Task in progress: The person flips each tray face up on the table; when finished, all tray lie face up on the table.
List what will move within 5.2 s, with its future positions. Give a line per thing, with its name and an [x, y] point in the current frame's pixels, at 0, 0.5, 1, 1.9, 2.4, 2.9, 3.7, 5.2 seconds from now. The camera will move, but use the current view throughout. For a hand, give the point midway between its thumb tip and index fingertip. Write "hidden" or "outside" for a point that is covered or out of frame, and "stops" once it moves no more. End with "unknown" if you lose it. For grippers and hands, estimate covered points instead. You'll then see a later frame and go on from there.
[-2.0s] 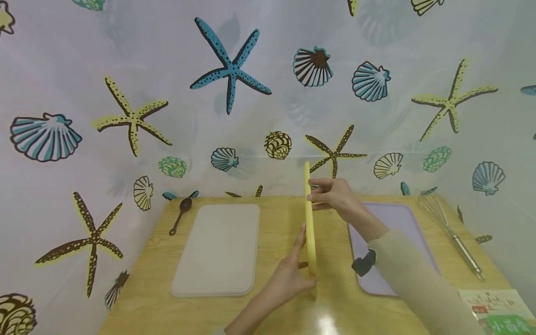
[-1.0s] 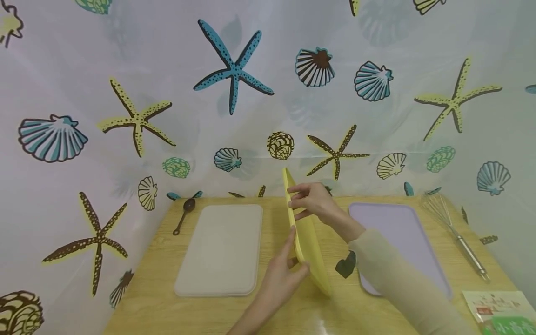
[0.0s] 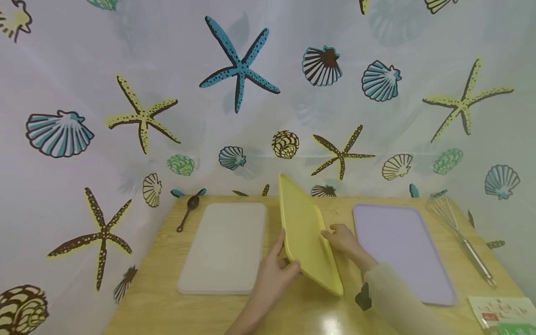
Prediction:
yellow tray: [308, 233] [307, 233] [305, 236] [309, 238] [309, 240] [312, 241] [311, 244] [310, 245]
left hand: [275, 237] [271, 237] [262, 241] [255, 248] [255, 253] [258, 254] [256, 258] [228, 241]
right hand: [307, 223] [309, 228] [316, 233] [324, 226] [325, 225] [327, 225] [325, 230] [316, 220]

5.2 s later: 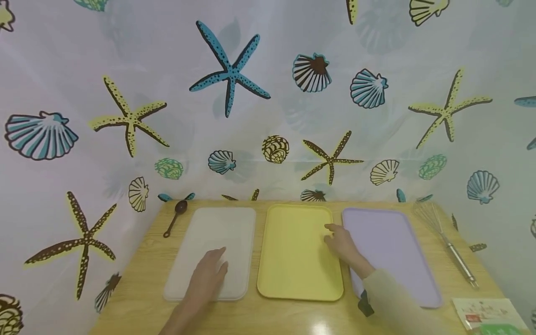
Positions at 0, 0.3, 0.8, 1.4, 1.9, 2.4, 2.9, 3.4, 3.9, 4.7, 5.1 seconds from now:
left hand: [217, 246] [190, 243] [176, 243] [184, 242] [182, 246] [181, 246] stops
right hand: [306, 224] [283, 224] [253, 228] [235, 233] [231, 239] [234, 237] [234, 237] [237, 234] [236, 232] [234, 226] [233, 224]

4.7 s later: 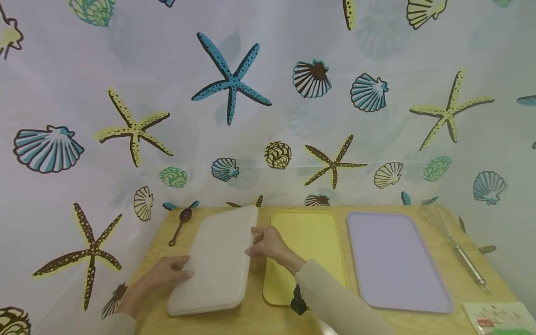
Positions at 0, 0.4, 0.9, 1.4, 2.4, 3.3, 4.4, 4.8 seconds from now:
white tray: [216, 260] [217, 259] [215, 259] [215, 258] [216, 255] [216, 249] stops
left hand: [186, 255] [185, 257] [184, 261] [185, 270] [189, 280] [196, 281] [199, 257] [200, 258]
right hand: [238, 233] [237, 231] [234, 228] [232, 226] [230, 219] [224, 208] [211, 201] [206, 202]

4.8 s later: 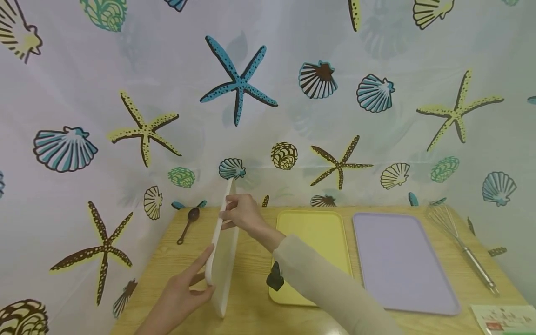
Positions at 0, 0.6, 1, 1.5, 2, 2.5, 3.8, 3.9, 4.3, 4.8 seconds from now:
white tray: [222, 248] [220, 250] [217, 252] [213, 250] [210, 249] [208, 251] [216, 256] stops
left hand: [207, 256] [200, 256] [194, 255] [182, 256] [173, 256] [166, 258] [164, 274] [165, 274] [168, 274] [170, 275]
right hand: [214, 202] [209, 203] [206, 203] [226, 227] [230, 244] [230, 254] [245, 243] stops

